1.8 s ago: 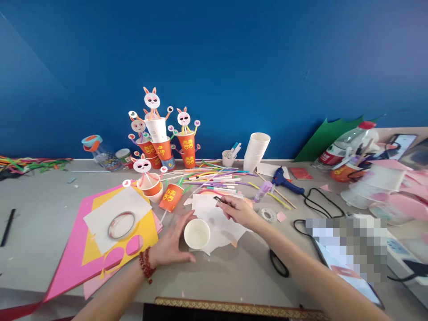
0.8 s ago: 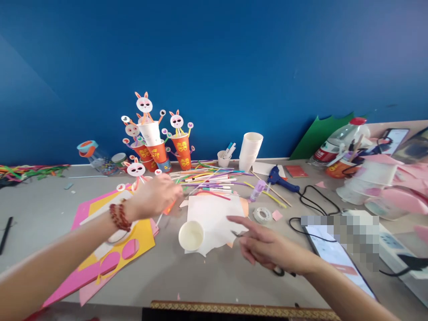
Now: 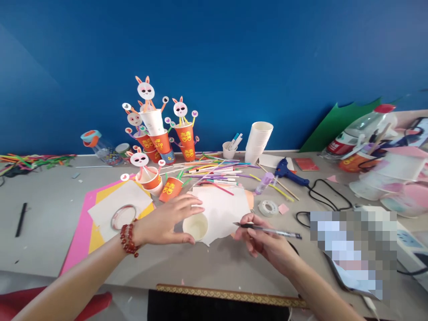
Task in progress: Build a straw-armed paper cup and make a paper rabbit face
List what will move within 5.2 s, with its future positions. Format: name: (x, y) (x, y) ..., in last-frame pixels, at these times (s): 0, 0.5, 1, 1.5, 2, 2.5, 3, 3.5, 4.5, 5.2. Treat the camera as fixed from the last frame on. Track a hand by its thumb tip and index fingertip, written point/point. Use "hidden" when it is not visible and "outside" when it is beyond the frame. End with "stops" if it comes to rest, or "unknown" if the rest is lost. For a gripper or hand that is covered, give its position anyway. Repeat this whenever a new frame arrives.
black gel pen: (267, 230) (231, 246) (218, 257) (205, 271) (212, 267) (228, 232) (225, 231) (216, 261) (208, 266) (205, 197)
right hand: (246, 226)/(242, 225) (219, 247)/(218, 246) (209, 251)/(203, 253) (199, 255)/(194, 258) (206, 254)/(203, 261) (218, 230)/(214, 232) (215, 230)/(211, 231) (213, 250)/(209, 257) (205, 254)/(202, 259) (198, 205)/(203, 211)

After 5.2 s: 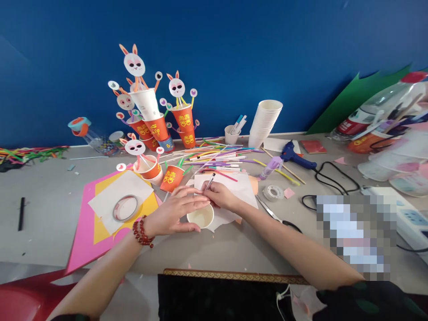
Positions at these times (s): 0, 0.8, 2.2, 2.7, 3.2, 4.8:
black gel pen: (209, 185) (226, 197) (185, 249) (194, 254) (240, 221) hidden
left hand: (201, 232)/(212, 203) (201, 232)/(212, 203) (201, 231)/(211, 208) (201, 232)/(211, 207) (201, 232)/(209, 207) (204, 231)/(208, 211)
right hand: (202, 193)/(207, 199) (216, 202)/(219, 206) (192, 234)/(189, 236) (197, 247)/(195, 251) (232, 218)/(227, 222) (185, 195)/(203, 205)

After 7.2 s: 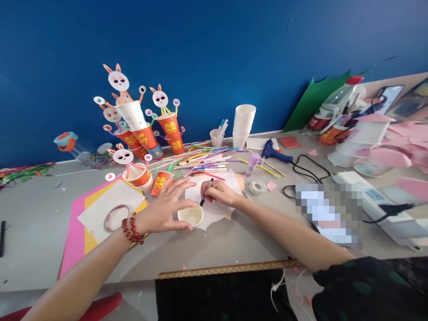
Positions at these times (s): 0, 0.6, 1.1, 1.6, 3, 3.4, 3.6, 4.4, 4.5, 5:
short white paper cup: (191, 215) (191, 215) (220, 167) (242, 153) (237, 153) stops
black gel pen: (207, 192) (254, 201) (273, 207) (281, 208) (263, 195) stops
white paper sheet: (213, 200) (213, 200) (213, 200) (213, 200) (212, 195) (211, 191) (215, 191) (195, 199) (202, 197) (213, 194)
left hand: (193, 228)/(198, 208) (193, 230)/(200, 207) (224, 171)/(222, 156) (249, 158)/(242, 148) (190, 225)/(193, 199) (177, 201)/(180, 206) (174, 199)/(184, 209) (186, 191)/(194, 189) (194, 194)/(201, 189) (206, 209)/(212, 209)
right hand: (206, 193)/(211, 203) (252, 207)/(240, 201) (268, 210)/(256, 202) (269, 211)/(258, 204) (209, 230)/(209, 220) (217, 215)/(212, 217) (234, 212)/(224, 208) (235, 215)/(230, 205) (227, 221)/(223, 212) (239, 204)/(228, 199)

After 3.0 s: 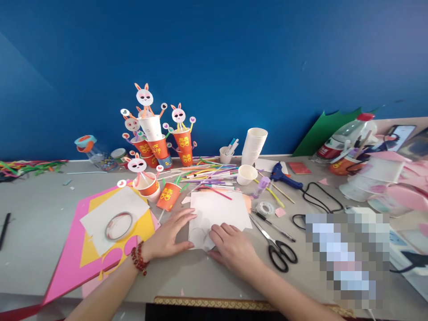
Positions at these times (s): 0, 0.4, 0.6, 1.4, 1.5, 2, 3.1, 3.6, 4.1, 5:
white paper sheet: (217, 214) (218, 211) (224, 212) (201, 218) (209, 217) (221, 215) (249, 190) (197, 212) (210, 191) (274, 168)
left hand: (192, 245)/(198, 217) (183, 217)/(184, 223) (181, 215)/(188, 226) (194, 208)/(202, 206) (202, 213)/(209, 208) (213, 231)/(219, 231) (208, 239)/(211, 217) unknown
right hand: (211, 252)/(212, 241) (222, 238)/(217, 239) (242, 238)/(233, 233) (242, 241)/(237, 229) (233, 247)/(229, 236) (248, 231)/(236, 223) (267, 224)/(261, 210) (228, 230)/(213, 220) (254, 219)/(243, 201) (295, 215)/(285, 192)

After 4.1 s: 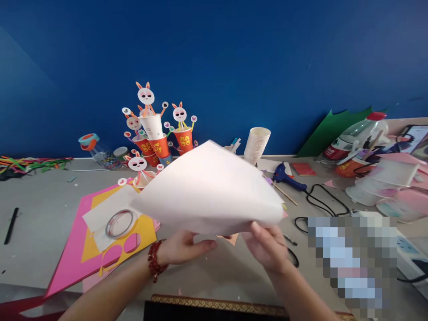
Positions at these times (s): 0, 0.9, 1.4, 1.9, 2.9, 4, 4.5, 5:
white paper sheet: (209, 191) (274, 170) (260, 190) (239, 178) (194, 208) (181, 204) stops
black-handled scissors: (289, 255) (289, 255) (289, 255) (289, 255) (279, 250) (227, 245) stops
left hand: (216, 246)/(224, 232) (205, 281)/(200, 228) (165, 310)/(165, 260) (139, 291)/(154, 261) (194, 227)/(195, 226) (192, 226)/(192, 220) (196, 228)/(198, 223) (198, 226)/(199, 220)
right hand: (252, 221)/(242, 202) (295, 219)/(286, 194) (296, 225)/(284, 196) (258, 225)/(247, 218) (289, 265)/(287, 259) (233, 262)/(230, 266) stops

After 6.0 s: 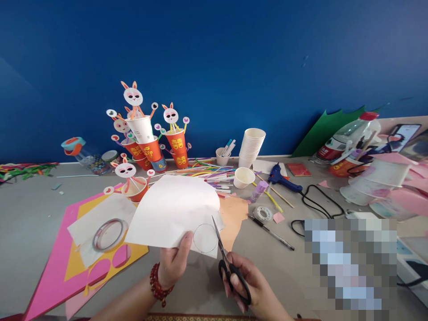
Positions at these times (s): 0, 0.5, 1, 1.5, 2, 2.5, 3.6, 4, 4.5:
white paper sheet: (177, 214) (179, 216) (179, 217) (182, 212) (184, 214) (185, 213) (188, 213) stops
black-handled scissors: (225, 257) (227, 259) (228, 259) (231, 262) (233, 263) (236, 265) stops
left hand: (191, 235)/(193, 230) (191, 235)/(195, 229) (191, 234)/(196, 227) (192, 234)/(197, 229) (193, 232)/(201, 232) (194, 232)/(201, 226) (192, 231)/(199, 225) (192, 230)/(201, 231) (192, 231)/(200, 235)
right hand: (229, 275)/(228, 279) (231, 272)/(234, 280) (232, 273)/(236, 281) (235, 278)/(241, 284) (234, 275)/(244, 282) (234, 280)/(250, 279) (241, 281)/(256, 278) stops

